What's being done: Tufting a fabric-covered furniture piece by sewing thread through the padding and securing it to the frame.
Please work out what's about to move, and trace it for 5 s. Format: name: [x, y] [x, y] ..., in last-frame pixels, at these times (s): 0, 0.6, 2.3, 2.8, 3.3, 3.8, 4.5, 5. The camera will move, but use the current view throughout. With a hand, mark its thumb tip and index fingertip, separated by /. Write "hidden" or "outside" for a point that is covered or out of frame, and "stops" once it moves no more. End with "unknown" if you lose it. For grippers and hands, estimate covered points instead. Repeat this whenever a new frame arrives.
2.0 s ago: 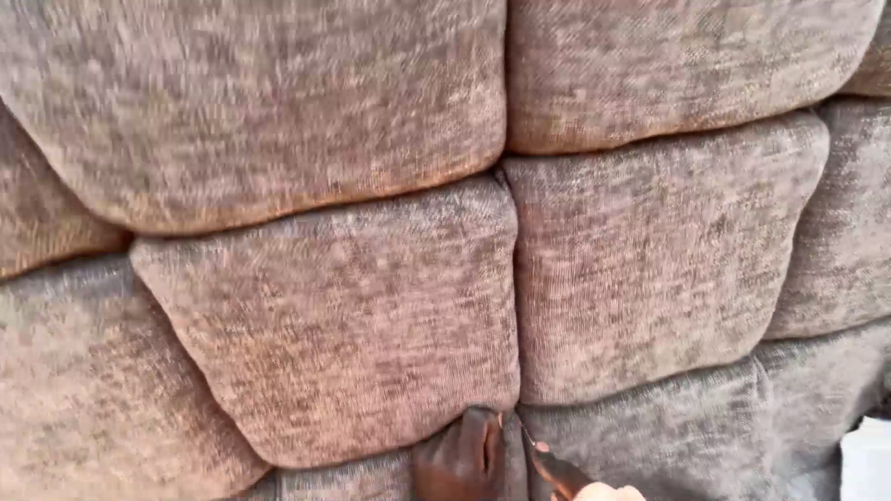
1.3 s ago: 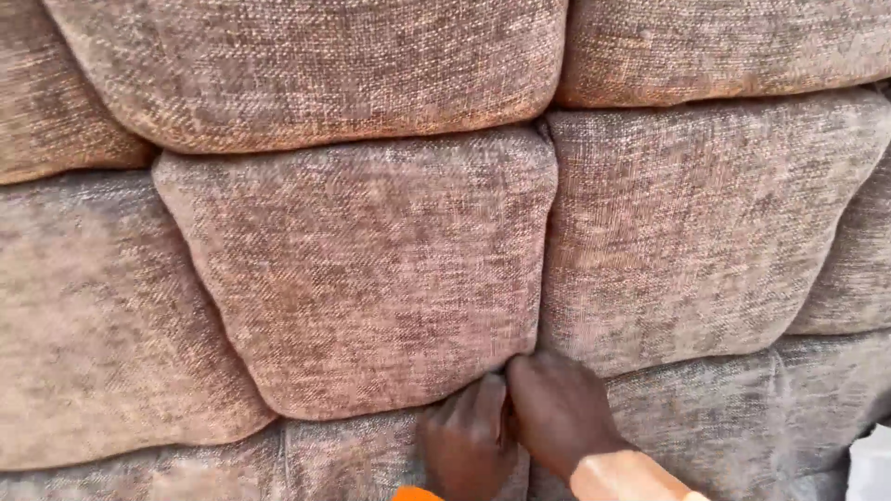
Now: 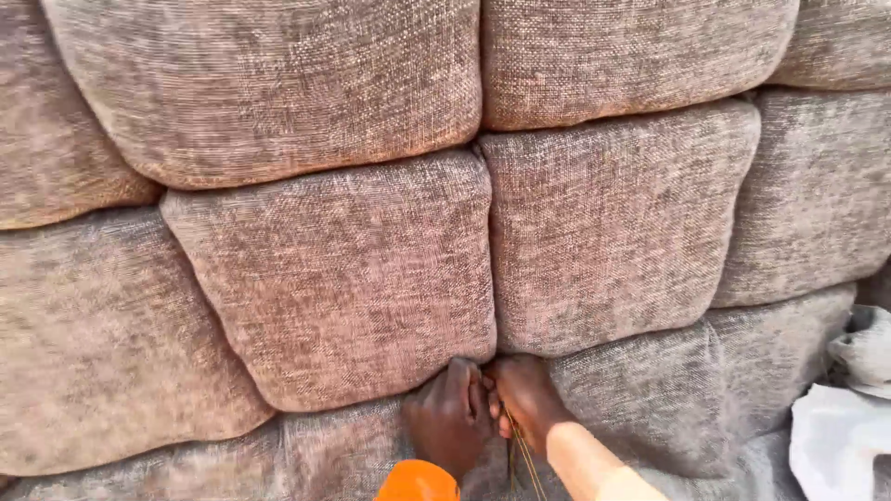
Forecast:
yellow tufting thread: [523, 452] [514, 439] [526, 497] hidden hidden hidden hidden hidden
left hand: [468, 383]/[472, 390] [482, 387]/[474, 393] outside unknown
right hand: [491, 377]/[482, 388] [505, 407]/[503, 388] [779, 448]/[743, 427] unknown

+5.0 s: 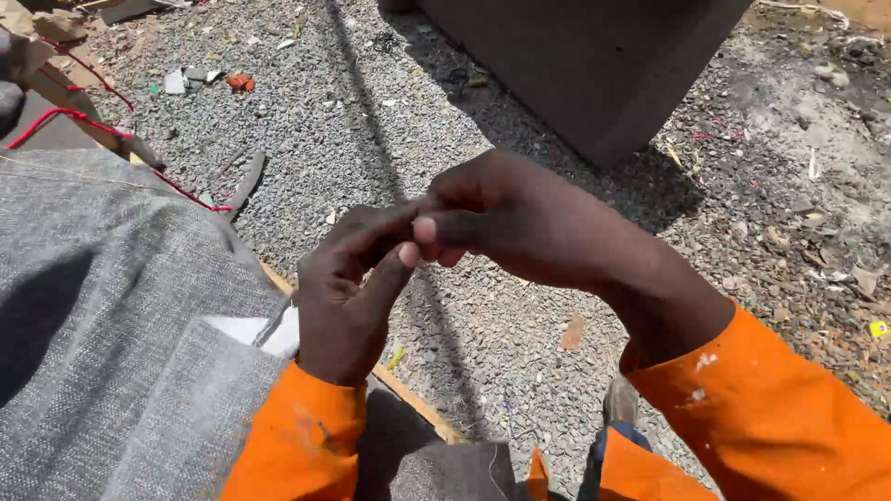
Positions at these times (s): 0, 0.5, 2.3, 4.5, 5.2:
long metal upholstery needle: hidden hidden [223, 317] [361, 247] [267, 179]
left hand: [419, 250]/[427, 207] [256, 98]/[229, 83] [220, 337]/[222, 335] [353, 239]/[347, 232] [282, 188]/[288, 191]
right hand: [418, 237]/[433, 266] [244, 94]/[259, 126] [237, 303]/[242, 309] [382, 230]/[382, 232] [255, 156]/[260, 157]

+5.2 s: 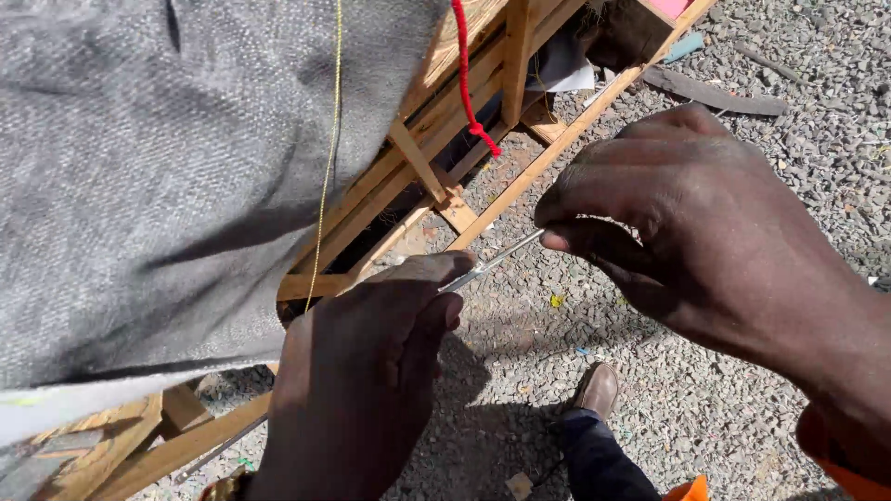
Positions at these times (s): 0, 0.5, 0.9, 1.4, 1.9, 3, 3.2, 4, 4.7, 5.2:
long metal upholstery needle: [480, 269] outside outside outside outside outside outside [285, 2] [365, 78] [340, 120]

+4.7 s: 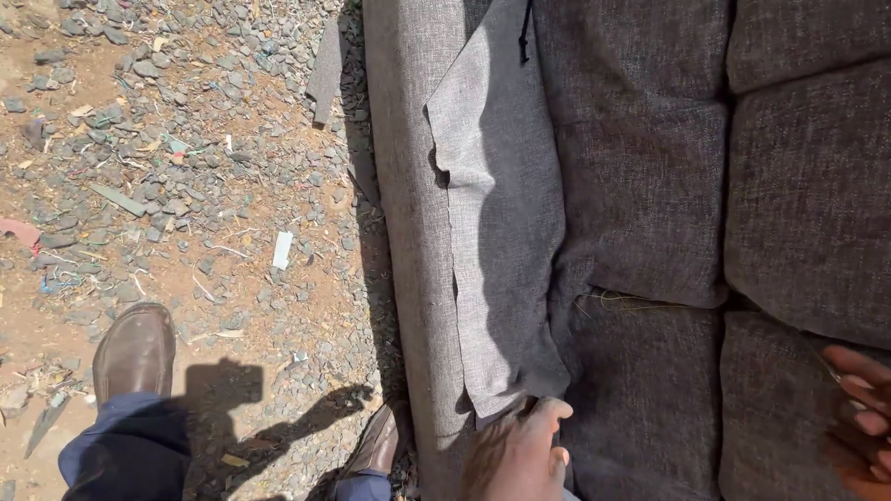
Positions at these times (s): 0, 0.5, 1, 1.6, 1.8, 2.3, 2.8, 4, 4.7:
long metal upholstery needle: [833, 370] [834, 424] [664, 436] [665, 393] [639, 379] [628, 370] [628, 364] [647, 381] [628, 361]
left hand: [556, 455]/[567, 410] [680, 407]/[671, 421] [697, 348]/[706, 338] [661, 298]/[707, 311] [625, 285]/[712, 307] [692, 322]/[715, 294] [692, 290]/[711, 289] [668, 287]/[705, 305] [666, 292]/[711, 314]
right hand: [881, 388]/[833, 352] [844, 443]/[810, 393] [674, 441]/[671, 411] [677, 399]/[671, 374] [642, 384]/[654, 364] [626, 378]/[654, 360] [618, 371]/[642, 342] [643, 387]/[661, 368] [625, 375]/[641, 349]

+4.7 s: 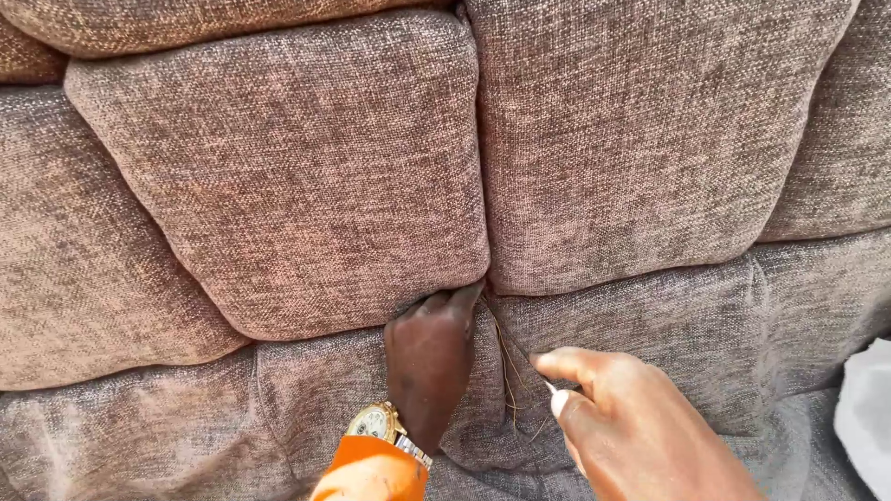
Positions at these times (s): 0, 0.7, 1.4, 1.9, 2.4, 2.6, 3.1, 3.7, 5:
long metal upholstery needle: [547, 385] [555, 362] [568, 349] [522, 370] [517, 354] [489, 326] [514, 325] [506, 305] [516, 351]
left hand: [462, 327]/[480, 277] [471, 322]/[480, 281] [476, 331]/[480, 294] [471, 335]/[475, 306] [482, 322]/[478, 298] [482, 331]/[484, 313] [469, 324]/[474, 308] [474, 310]/[481, 307] [470, 309]/[474, 315]
right hand: [565, 397]/[531, 360] [575, 382]/[533, 356] [587, 363]/[547, 343] [494, 300]/[485, 324] [572, 416]/[541, 375] [517, 340]/[497, 325] [554, 350]/[535, 343] [508, 310]/[502, 306] [534, 366]/[521, 334]

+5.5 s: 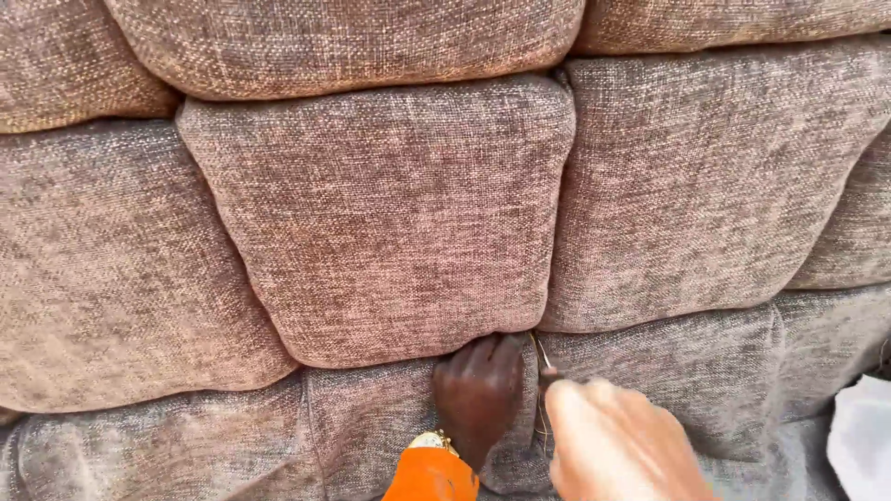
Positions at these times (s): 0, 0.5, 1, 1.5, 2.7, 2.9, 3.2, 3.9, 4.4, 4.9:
long metal upholstery needle: [548, 367] [577, 428] [547, 365] stops
yellow tufting thread: [539, 411] [539, 411] [539, 411] [539, 411] [600, 458] [608, 486] [589, 480] outside [599, 454] [602, 417]
left hand: [515, 349]/[521, 337] [514, 353]/[509, 341] [509, 354]/[510, 340] [504, 354]/[508, 351] [582, 475]/[572, 438] [577, 463]/[582, 473] [568, 483]/[562, 462] [551, 482]/[539, 486] [533, 435]/[538, 447] [540, 405]/[540, 416]
right hand: [582, 432]/[580, 430] [555, 393]/[527, 392] [539, 359]/[525, 365] [542, 404]/[553, 370] unknown

